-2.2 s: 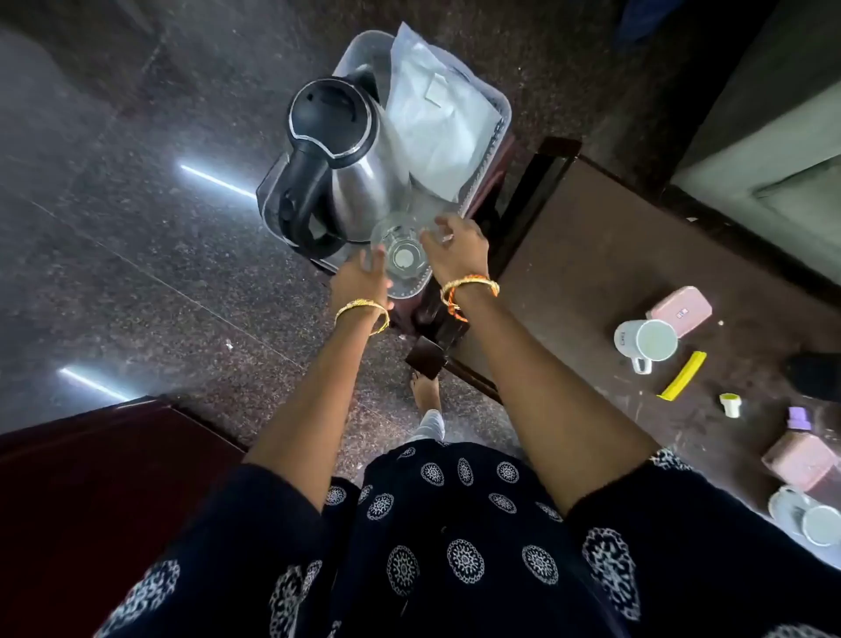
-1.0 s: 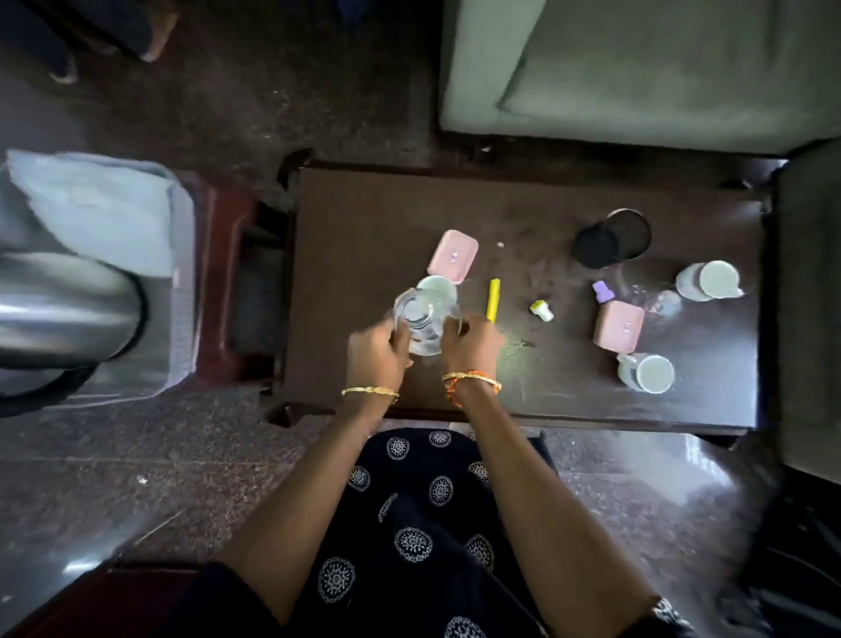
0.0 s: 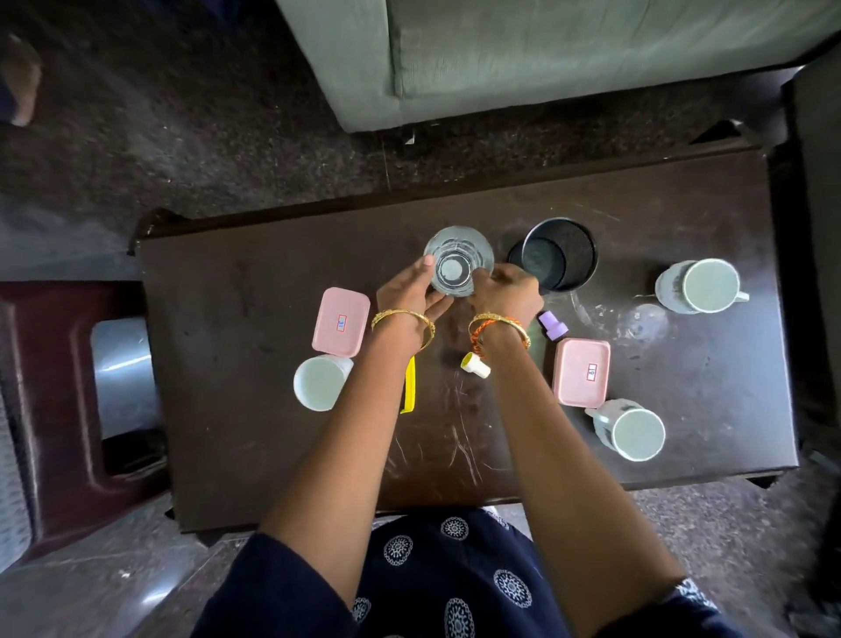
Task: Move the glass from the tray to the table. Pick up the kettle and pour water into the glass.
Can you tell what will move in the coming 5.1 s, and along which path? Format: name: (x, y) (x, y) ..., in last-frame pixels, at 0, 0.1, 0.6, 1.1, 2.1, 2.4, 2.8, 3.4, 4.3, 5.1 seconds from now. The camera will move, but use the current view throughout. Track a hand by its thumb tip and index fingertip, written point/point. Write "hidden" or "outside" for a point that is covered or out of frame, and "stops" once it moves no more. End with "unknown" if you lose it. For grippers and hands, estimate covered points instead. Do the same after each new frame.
steel kettle with black lid and handle: outside outside outside outside outside outside outside (304, 472) (514, 358) (535, 345)
left hand: (435, 262)/(436, 261) (434, 262)/(436, 262) (264, 367)/(292, 370) outside outside outside outside (155, 508)/(182, 501) (435, 361)/(469, 374) (434, 352)/(473, 359)
right hand: (482, 269)/(481, 267) (479, 263)/(481, 268) (337, 359)/(343, 385) outside outside outside outside outside (478, 367)/(516, 432) (484, 318)/(537, 368)

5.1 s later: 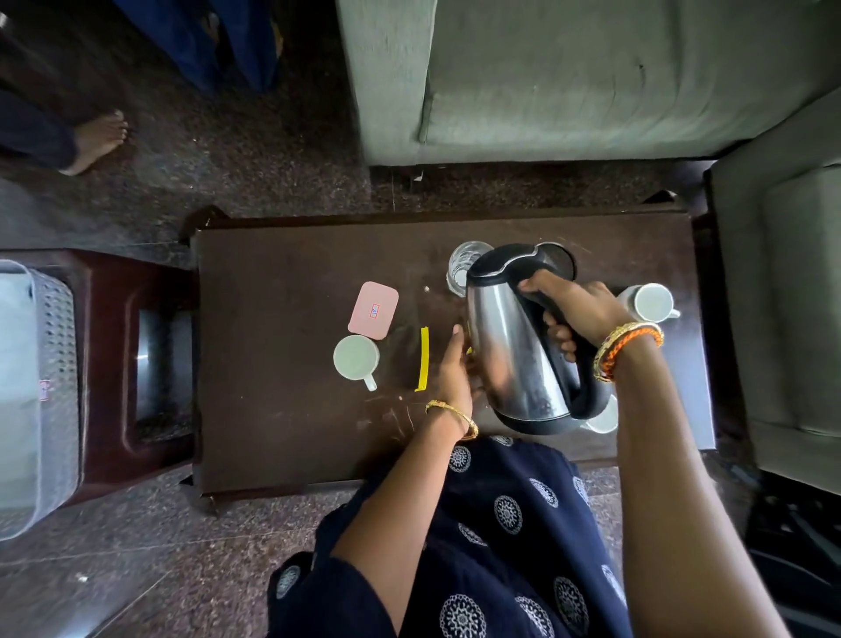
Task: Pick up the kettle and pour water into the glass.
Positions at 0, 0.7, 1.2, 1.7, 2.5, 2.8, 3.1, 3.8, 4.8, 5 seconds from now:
steel kettle with black lid and handle: (528, 338) (550, 352) (557, 354) (571, 348) (589, 347) (587, 349) (589, 348) (572, 356) (410, 441) (325, 484)
left hand: (462, 327)/(489, 336) (469, 333)/(505, 347) (481, 342)/(514, 351) (486, 328)/(524, 340) (503, 329)/(530, 336) (502, 334)/(529, 340) (504, 331)/(530, 338) (490, 330)/(516, 341) (354, 407)/(371, 414) (278, 457)/(297, 462)
right hand: (519, 286)/(552, 320) (542, 274)/(570, 312) (550, 273)/(557, 308) (568, 257)/(583, 299) (593, 234)/(603, 284) (595, 231)/(609, 280) (598, 231)/(613, 282) (587, 243)/(597, 291) (447, 445)/(463, 485) (357, 493)/(397, 527)

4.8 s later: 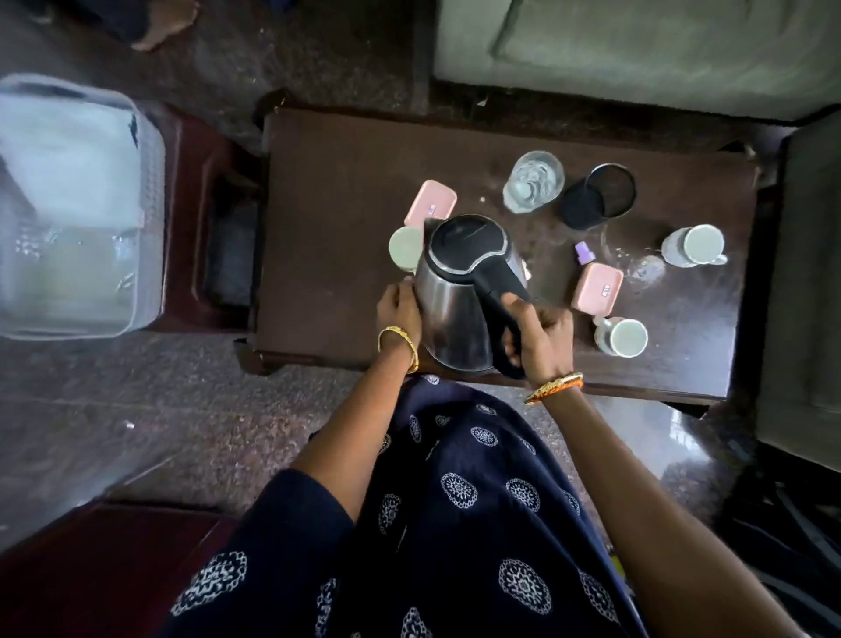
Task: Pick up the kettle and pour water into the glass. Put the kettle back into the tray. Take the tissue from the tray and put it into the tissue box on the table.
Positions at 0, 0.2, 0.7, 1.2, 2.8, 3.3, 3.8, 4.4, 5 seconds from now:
steel kettle with black lid and handle: (469, 292) (410, 307) (128, 320) (25, 226) (42, 244) stops
clear zip bag with blue seal: (72, 160) (72, 160) (72, 160) (72, 160) (72, 160) (52, 128) (57, 140) (163, 262) (357, 350)
left hand: (409, 281)/(422, 291) (336, 313)/(350, 322) (55, 353)/(48, 376) outside (101, 341)/(95, 344) (36, 143)/(27, 156) (14, 124)/(23, 135) (197, 310)/(217, 272) (359, 371)/(388, 356)
right hand: (505, 295)/(506, 343) (420, 322)/(445, 364) (16, 371)/(81, 409) outside outside (88, 148)/(116, 140) (59, 122)/(110, 138) (180, 220)/(212, 252) (399, 351)/(388, 339)

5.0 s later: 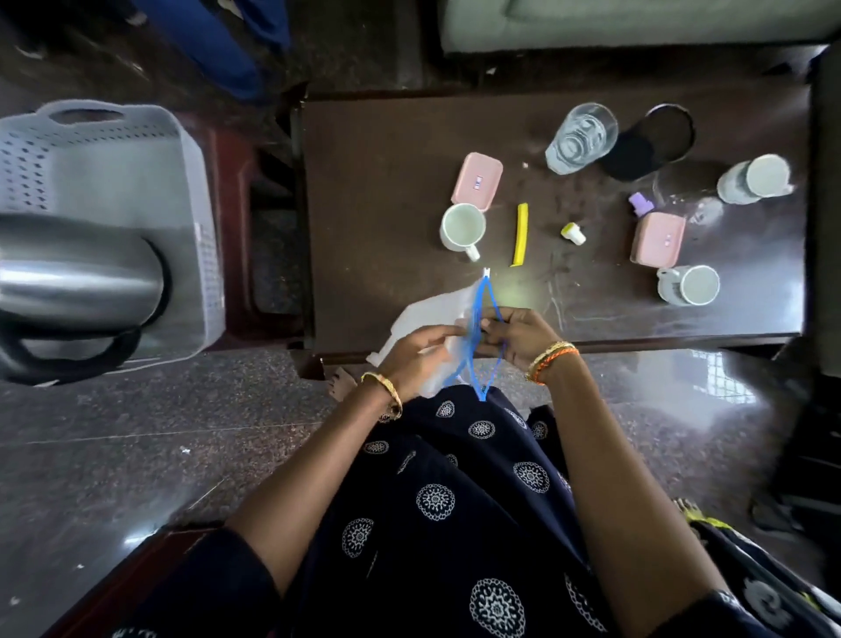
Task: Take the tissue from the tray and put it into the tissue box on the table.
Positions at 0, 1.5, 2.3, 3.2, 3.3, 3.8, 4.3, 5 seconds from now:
clear zip bag with blue seal: (436, 335) (607, 289) (543, 263) (551, 285) (536, 282) (533, 287) (534, 297) (534, 297)
stack of white tissues: hidden hidden hidden (560, 294) (578, 298) (595, 308) (651, 306) (620, 261)
left hand: (449, 355)/(472, 336) (567, 291)/(566, 304) (553, 280)/(552, 281) (489, 282)/(482, 291) (474, 286)/(469, 296) (479, 293)/(468, 299) (490, 309)/(454, 302) (611, 251)/(606, 250)
right hand: (480, 330)/(466, 320) (608, 280)/(609, 283) (561, 292)/(566, 294) (592, 304)/(605, 305) (606, 304)/(623, 304) (600, 304)/(607, 302) (665, 313)/(676, 315) (666, 259)/(655, 246)

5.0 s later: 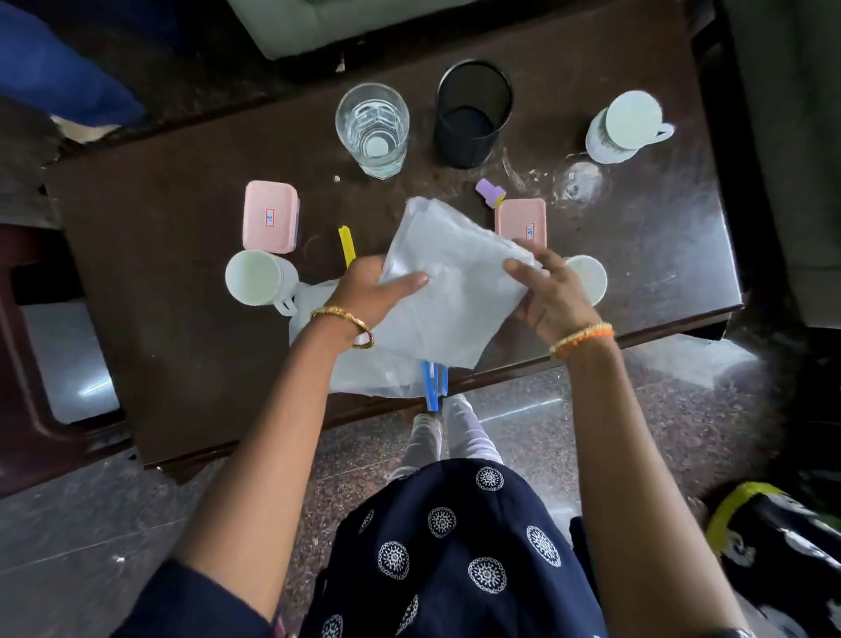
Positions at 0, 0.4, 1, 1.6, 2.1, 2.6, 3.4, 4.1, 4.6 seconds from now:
stack of white tissues: (449, 283) (456, 270) (494, 153) (502, 36) (505, 6) (481, 25) (472, 59) (479, 71) (479, 73)
left hand: (427, 275)/(424, 272) (442, 274)/(437, 271) (438, 162)/(429, 178) (451, 68)/(432, 90) (461, 48)/(449, 75) (462, 77)/(438, 48) (462, 88)/(440, 82) (451, 89)/(435, 102) (452, 165)/(427, 134)
right hand: (500, 269)/(501, 248) (456, 293)/(461, 272) (515, 171)/(529, 164) (506, 64)/(525, 53) (521, 40)/(548, 28) (518, 65)/(527, 56) (485, 104)/(507, 91) (503, 79)/(519, 75) (504, 157)/(502, 154)

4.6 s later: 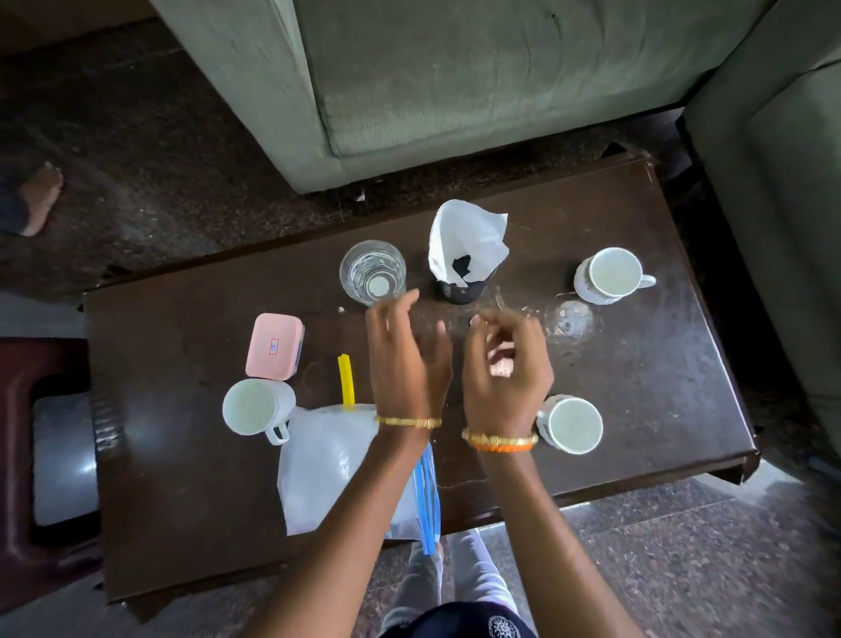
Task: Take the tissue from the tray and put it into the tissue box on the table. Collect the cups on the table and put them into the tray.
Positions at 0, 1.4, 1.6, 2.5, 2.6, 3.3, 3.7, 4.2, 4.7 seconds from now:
white cup with handle: (570, 424) (570, 424) (586, 424) (326, 460) (244, 488) outside outside outside outside
white cup with handle: (610, 275) (610, 275) (610, 269) (419, 407) (331, 454) outside outside outside outside
left hand: (439, 321)/(416, 294) (592, 458)/(584, 394) (573, 437)/(583, 390) (373, 472)/(333, 428) (294, 496)/(258, 454) outside outside outside outside
right hand: (484, 323)/(482, 321) (592, 309)/(630, 271) (578, 299)/(597, 237) (388, 436)/(419, 380) (302, 485)/(333, 425) outside outside outside outside

